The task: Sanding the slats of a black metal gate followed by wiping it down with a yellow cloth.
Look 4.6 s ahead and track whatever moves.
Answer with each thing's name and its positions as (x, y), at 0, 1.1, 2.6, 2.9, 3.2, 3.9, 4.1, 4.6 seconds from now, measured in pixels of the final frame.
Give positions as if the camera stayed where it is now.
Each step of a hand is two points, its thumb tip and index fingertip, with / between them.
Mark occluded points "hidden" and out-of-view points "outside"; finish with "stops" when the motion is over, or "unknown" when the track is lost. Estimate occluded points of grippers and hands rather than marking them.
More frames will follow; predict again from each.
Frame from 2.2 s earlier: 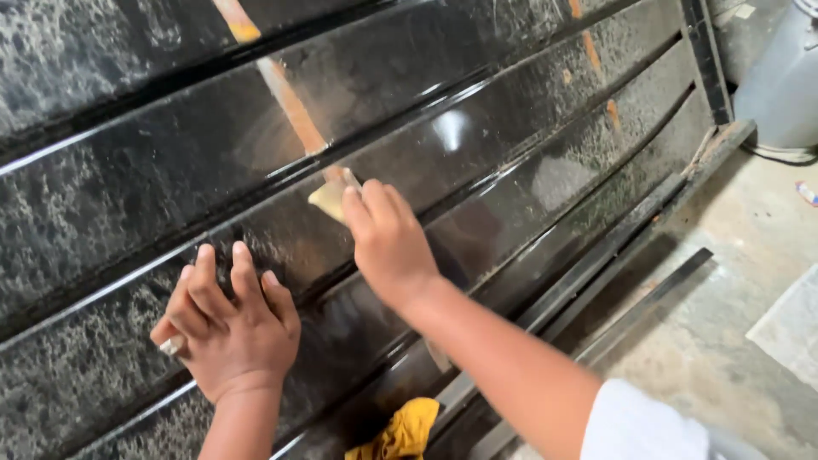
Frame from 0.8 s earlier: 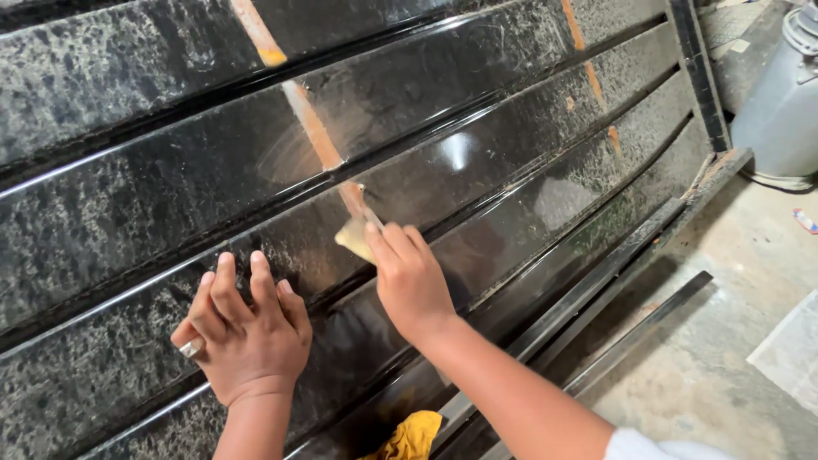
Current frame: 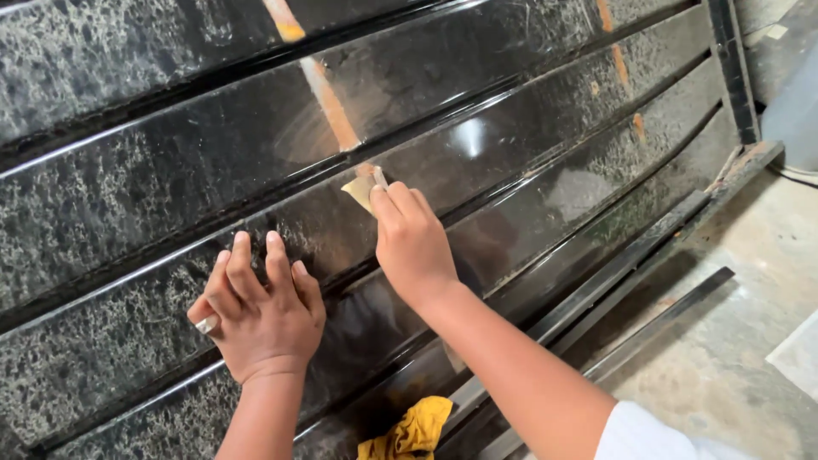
folded piece of sandpaper: (363, 189) (400, 301) (431, 245) (451, 239) (430, 250) (426, 260) (403, 269) (421, 269)
right hand: (379, 215)/(373, 194) (418, 308)/(414, 283) (428, 269)/(438, 252) (458, 269)/(460, 230) (441, 278)/(442, 238) (449, 286)/(435, 270) (423, 295)/(410, 256) (438, 292)/(438, 252)

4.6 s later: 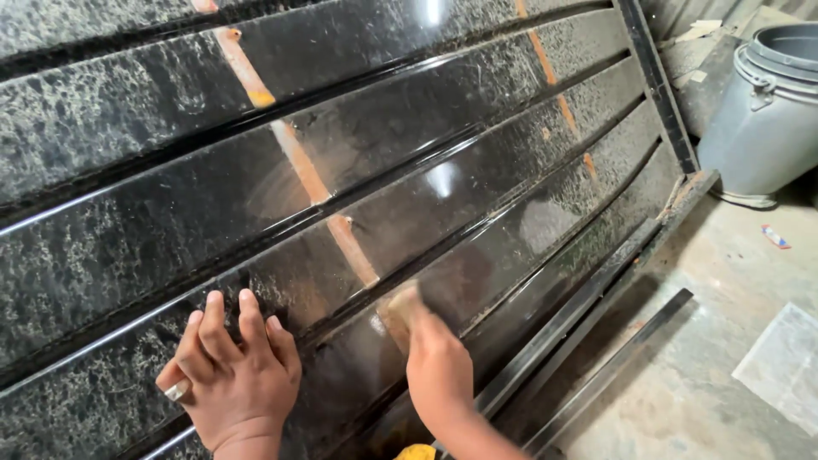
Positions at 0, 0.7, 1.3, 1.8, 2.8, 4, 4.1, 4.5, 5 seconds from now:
folded piece of sandpaper: (397, 308) (368, 316) (331, 269) (304, 224) (325, 251) (341, 281) (346, 287) (331, 259) (358, 287)
right hand: (416, 329)/(411, 289) (386, 343)/(375, 295) (366, 295)/(346, 243) (338, 249)/(321, 201) (354, 279)/(337, 225) (371, 305)/(351, 254) (377, 313)/(355, 262) (364, 286)/(341, 233) (383, 310)/(369, 260)

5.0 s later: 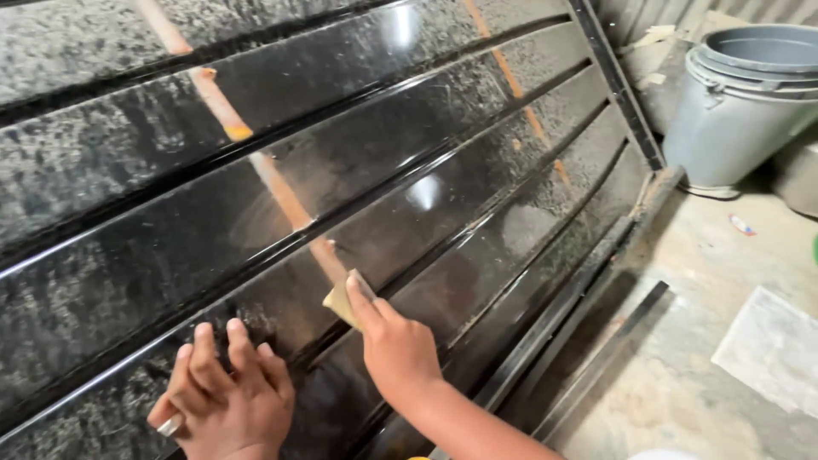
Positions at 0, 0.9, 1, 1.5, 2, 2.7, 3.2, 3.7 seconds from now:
folded piece of sandpaper: (343, 303) (354, 362) (369, 345) (375, 327) (348, 360) stops
right hand: (369, 323)/(352, 275) (386, 378)/(358, 336) (393, 356)/(381, 341) (390, 340)/(375, 326) (378, 385)/(351, 336) (375, 389)/(354, 336) stops

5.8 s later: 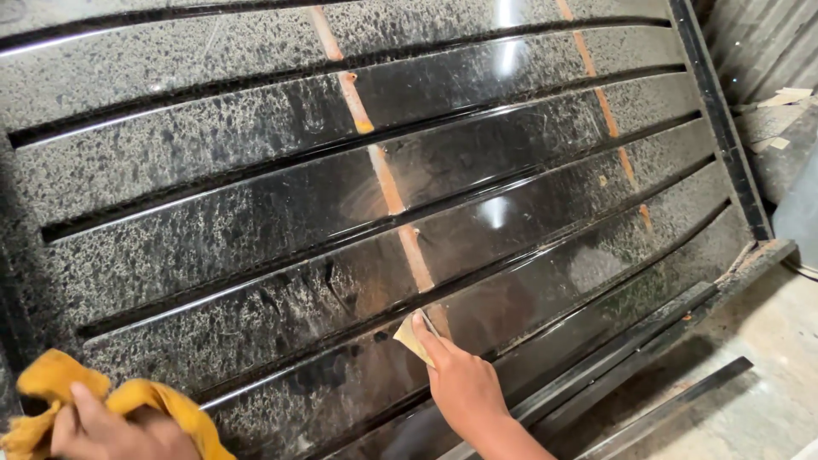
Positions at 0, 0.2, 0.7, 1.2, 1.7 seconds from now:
folded piece of sandpaper: (413, 335) (412, 336) (415, 339) (419, 340) (727, 371)
yellow cloth: (115, 402) (259, 281) (90, 262) (247, 302) (242, 313)
left hand: (139, 432)/(124, 420) (290, 331)/(290, 285) (125, 268)/(96, 243) (295, 333)/(265, 289) (308, 386)/(271, 290)
right hand: (431, 367)/(416, 310) (430, 368)/(416, 312) (429, 372)/(419, 314) (436, 369)/(423, 316) (748, 413)/(732, 374)

